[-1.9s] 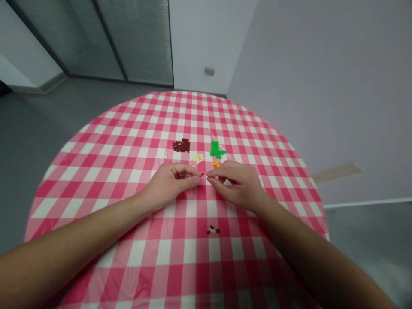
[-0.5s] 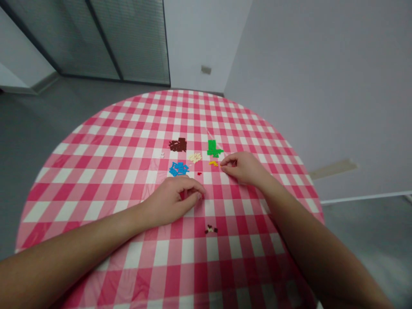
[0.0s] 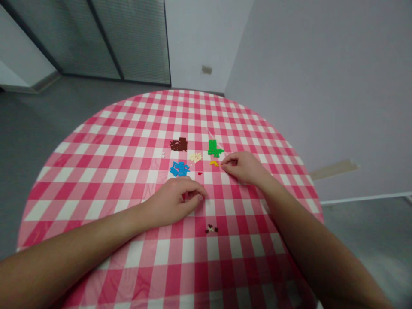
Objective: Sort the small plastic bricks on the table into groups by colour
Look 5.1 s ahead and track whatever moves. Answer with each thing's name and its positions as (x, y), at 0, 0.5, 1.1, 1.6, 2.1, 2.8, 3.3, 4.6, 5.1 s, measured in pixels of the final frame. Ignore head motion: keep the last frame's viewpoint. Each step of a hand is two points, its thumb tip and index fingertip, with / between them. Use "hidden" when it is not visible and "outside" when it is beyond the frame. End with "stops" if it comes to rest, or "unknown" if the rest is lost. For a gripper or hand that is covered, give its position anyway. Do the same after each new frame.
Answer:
small dark brown brick: (210, 226) (210, 226) (210, 225) (164, 144) (164, 143) (169, 143) hidden hidden hidden
small dark brown brick: (216, 230) (216, 230) (216, 230) (216, 230) (216, 230) (216, 230) (216, 230) (200, 178) (199, 178)
left hand: (198, 195)/(208, 199) (209, 225)/(216, 227) (214, 230)/(212, 228) (163, 143)/(164, 146) (161, 144)/(165, 138) (161, 147)/(167, 137) (163, 149)/(169, 137) (199, 180)/(197, 180) (198, 179)/(196, 179)
right hand: (224, 166)/(221, 167) (220, 165)/(217, 165) (219, 164)/(217, 164) (220, 163)/(216, 162) (221, 163)/(217, 161) (220, 163)/(217, 161) (217, 178)/(214, 179) (204, 182)/(200, 182) (201, 178)/(200, 179)

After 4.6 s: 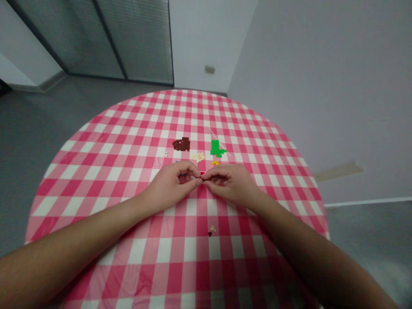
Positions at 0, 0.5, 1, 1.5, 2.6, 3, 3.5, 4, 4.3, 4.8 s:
small dark brown brick: (202, 178) (202, 178) (202, 175) (183, 154) (164, 142) (171, 143) hidden hidden hidden hidden
small cream brick: (213, 228) (213, 228) (213, 228) (213, 228) (213, 228) (213, 228) (213, 229) (209, 217) (207, 212) (207, 193)
left hand: (201, 180)/(200, 180) (201, 179)/(199, 178) (199, 177)/(203, 177) (181, 156)/(181, 156) (159, 145)/(163, 143) (164, 145)/(169, 144) (163, 144)/(171, 143) (176, 158)/(183, 162) (196, 190)/(201, 196) (188, 179)/(192, 187)
right hand: (206, 182)/(202, 182) (204, 178)/(203, 179) (205, 176)/(201, 178) (206, 174)/(204, 176) (209, 174)/(206, 175) (210, 174)/(206, 175) (217, 233)/(211, 232) (214, 215)/(211, 220) (214, 208)/(206, 213) (204, 202)/(200, 206)

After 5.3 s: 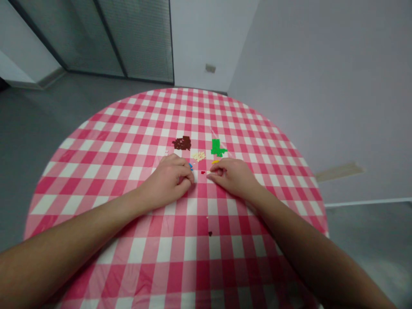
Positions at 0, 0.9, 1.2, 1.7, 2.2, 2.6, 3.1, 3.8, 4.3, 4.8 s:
small dark brown brick: (210, 233) (210, 233) (210, 233) (215, 216) (201, 174) (201, 175) (201, 175) (165, 142) (169, 143) (173, 142)
small cream brick: (207, 176) (203, 163) (200, 161) hidden hidden hidden hidden hidden hidden hidden
left hand: (188, 178)/(191, 186) (200, 210)/(210, 214) (207, 228)/(212, 229) (214, 212)/(214, 217) (199, 172)/(202, 179) (200, 173)/(201, 175) (199, 175)/(200, 173) (163, 140)/(165, 143) (164, 144)/(168, 143) (165, 144)/(170, 142)
right hand: (209, 174)/(211, 174) (211, 169)/(202, 166) (211, 170)/(201, 162) (216, 164)/(206, 161) (202, 178)/(199, 175) (204, 176)/(199, 176) (204, 175)/(199, 177) (202, 187)/(194, 189) (208, 209)/(203, 210) (212, 221)/(206, 215)

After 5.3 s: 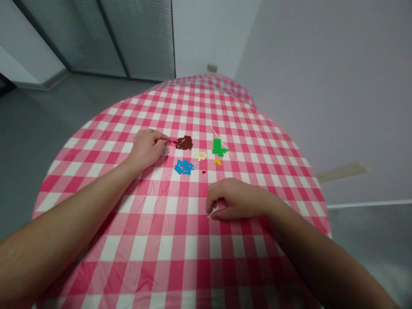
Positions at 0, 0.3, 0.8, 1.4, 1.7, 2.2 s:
tiny cream brick: (209, 216) (208, 216) (212, 173) (210, 172) (208, 170) hidden
right hand: (214, 216)/(209, 216) (211, 216)/(210, 219) (216, 173)/(212, 178) (212, 174)/(209, 176) (211, 170)/(210, 174) (215, 175)/(210, 178)

